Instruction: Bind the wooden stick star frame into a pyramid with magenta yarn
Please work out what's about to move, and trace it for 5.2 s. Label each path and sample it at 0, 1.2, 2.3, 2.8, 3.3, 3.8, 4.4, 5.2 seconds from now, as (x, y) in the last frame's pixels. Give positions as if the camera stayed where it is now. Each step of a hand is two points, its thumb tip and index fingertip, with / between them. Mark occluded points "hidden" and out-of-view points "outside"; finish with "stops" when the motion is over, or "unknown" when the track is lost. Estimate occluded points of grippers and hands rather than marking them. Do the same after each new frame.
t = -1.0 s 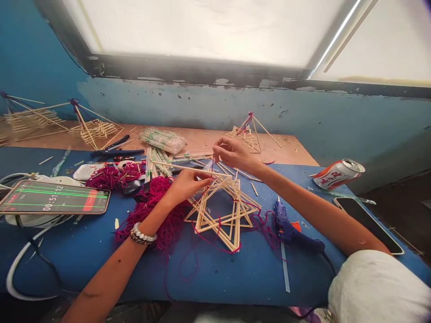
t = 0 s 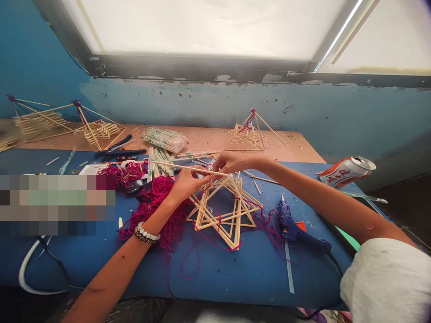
left hand: (215, 177)/(212, 178) (214, 177)/(212, 177) (208, 179)/(207, 183) (209, 182)/(209, 184) (214, 180)/(217, 181) (213, 183)/(213, 193) (215, 177)/(215, 185) (220, 172)/(219, 182)
right hand: (215, 181)/(217, 181) (217, 178)/(221, 178) (231, 175)/(236, 176) (230, 174)/(235, 175) (230, 171)/(234, 174) (233, 171)/(234, 173) (227, 165)/(230, 168) (217, 173)/(215, 174)

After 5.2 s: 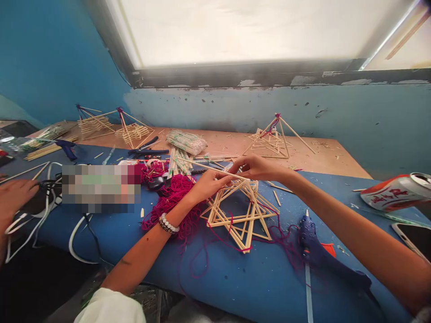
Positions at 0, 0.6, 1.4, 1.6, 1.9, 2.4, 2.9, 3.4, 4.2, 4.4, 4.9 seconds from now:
magenta yarn strand: (234, 175) (236, 177) (230, 177) (230, 178) (233, 178) (235, 179) (236, 177) (235, 180) (235, 180) (235, 182) (243, 176)
left hand: (236, 176)/(234, 186) (235, 180)/(233, 180) (235, 185)/(227, 172) (236, 185)/(228, 172) (234, 182)/(228, 172) (236, 183)/(235, 182) (237, 183)/(236, 182) (227, 184)/(226, 185) (225, 181)/(223, 181) (236, 190)/(226, 183) (235, 186)/(235, 184)
right hand: (233, 177)/(231, 178) (243, 175)/(236, 174) (234, 180)/(232, 183) (232, 184)/(234, 185) (233, 185)/(236, 187) (232, 183)/(237, 188) (234, 184)/(241, 187) (242, 180)/(245, 183) (246, 178)/(247, 181) stops

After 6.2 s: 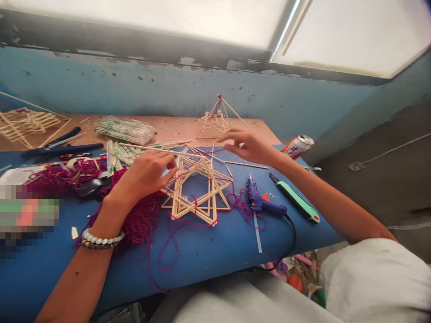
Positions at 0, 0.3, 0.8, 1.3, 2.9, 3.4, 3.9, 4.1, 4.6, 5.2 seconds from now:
blue hot glue gun: (260, 202) (260, 202) (286, 182) (271, 180) (274, 180) (251, 155) (245, 154) (249, 150) stops
magenta yarn strand: (236, 198) (236, 198) (254, 190) (248, 188) (246, 188) (242, 184) (238, 178) (238, 178) (188, 165) (190, 163)
left hand: (176, 169)/(172, 171) (176, 168)/(173, 171) (178, 168)/(173, 172) (178, 169)/(174, 172) (179, 169)/(173, 172) (179, 170)/(175, 174) (178, 169)/(173, 171) (176, 164)/(170, 169) (185, 166)/(181, 171) (185, 165)/(186, 168)
right hand: (227, 151)/(221, 150) (276, 209)/(272, 198) (288, 196)/(287, 194) (274, 199)/(282, 191) (278, 198)/(283, 191) (260, 164)/(258, 156) (235, 153)/(233, 153) (203, 155)/(201, 157) (196, 158)/(194, 162) (196, 157)/(204, 164)

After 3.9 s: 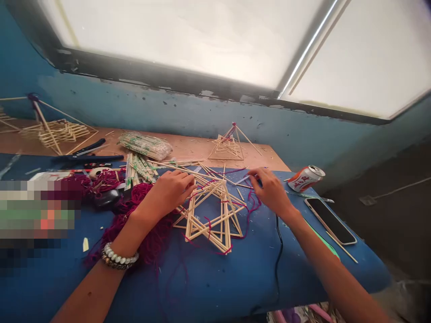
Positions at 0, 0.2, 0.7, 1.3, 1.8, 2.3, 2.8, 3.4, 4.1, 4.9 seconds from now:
magenta yarn strand: (253, 202) (253, 202) (204, 184) (206, 181) (207, 184) (204, 185) (207, 185) (202, 187) (204, 184) (207, 185)
left hand: (195, 186)/(189, 188) (193, 181)/(187, 185) (201, 184)/(196, 189) (201, 184)/(202, 186) (200, 183)/(199, 184) (202, 183)/(202, 184) (204, 186)/(204, 181) (204, 189)/(204, 186) (202, 188)/(204, 188) (209, 187)/(203, 183)
right hand: (250, 177)/(246, 175) (221, 175)/(217, 177) (212, 177)/(209, 181) (212, 176)/(218, 184) (213, 177)/(215, 186) (206, 180)/(207, 185) (205, 174)/(210, 184) (208, 180)/(203, 185) (210, 184)/(205, 188) (207, 185)/(204, 188)

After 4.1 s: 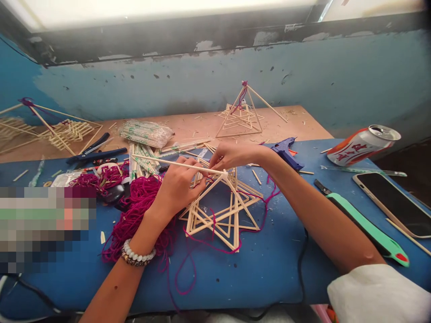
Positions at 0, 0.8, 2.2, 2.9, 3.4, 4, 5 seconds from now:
magenta yarn strand: (207, 173) (211, 174) (215, 169) (213, 171) (211, 172) (205, 172) (212, 172)
left hand: (205, 178)/(207, 179) (213, 177)/(207, 172) (214, 176)/(216, 175) (215, 182)/(213, 184) (216, 186)/(214, 190) (209, 179)/(210, 174) (207, 164)/(211, 168)
right hand: (213, 173)/(210, 177) (211, 174)/(209, 177) (215, 170)/(219, 174) (211, 165)/(222, 169) (214, 164)/(222, 166) (201, 166)/(217, 172) (229, 177)/(233, 184)

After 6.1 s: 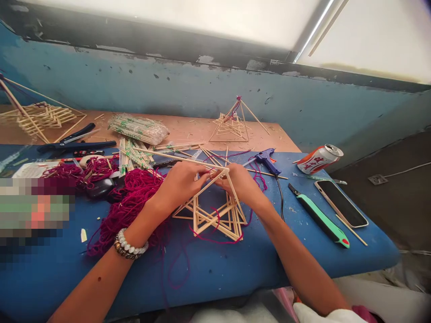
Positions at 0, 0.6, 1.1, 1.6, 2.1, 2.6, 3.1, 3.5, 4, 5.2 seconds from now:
magenta yarn strand: (213, 176) (214, 178) (217, 170) (217, 168) (213, 168) (212, 168) (206, 168) (204, 170) (205, 172) (207, 176)
left hand: (212, 175)/(216, 175) (212, 179)/(217, 178) (216, 180)/(216, 180) (212, 173)/(218, 173) (208, 167)/(212, 173) (205, 166)/(213, 169) (203, 166)/(212, 166) (203, 166)/(208, 158) (203, 174)/(208, 172) (207, 179)/(208, 176)
right hand: (208, 178)/(211, 182) (212, 181)/(218, 182) (215, 174)/(215, 180) (216, 175)/(211, 175) (215, 173)/(210, 174) (213, 177)/(203, 172) (211, 174)/(206, 176) (211, 174)/(207, 177) (210, 177)/(208, 176) (213, 179)/(213, 178)

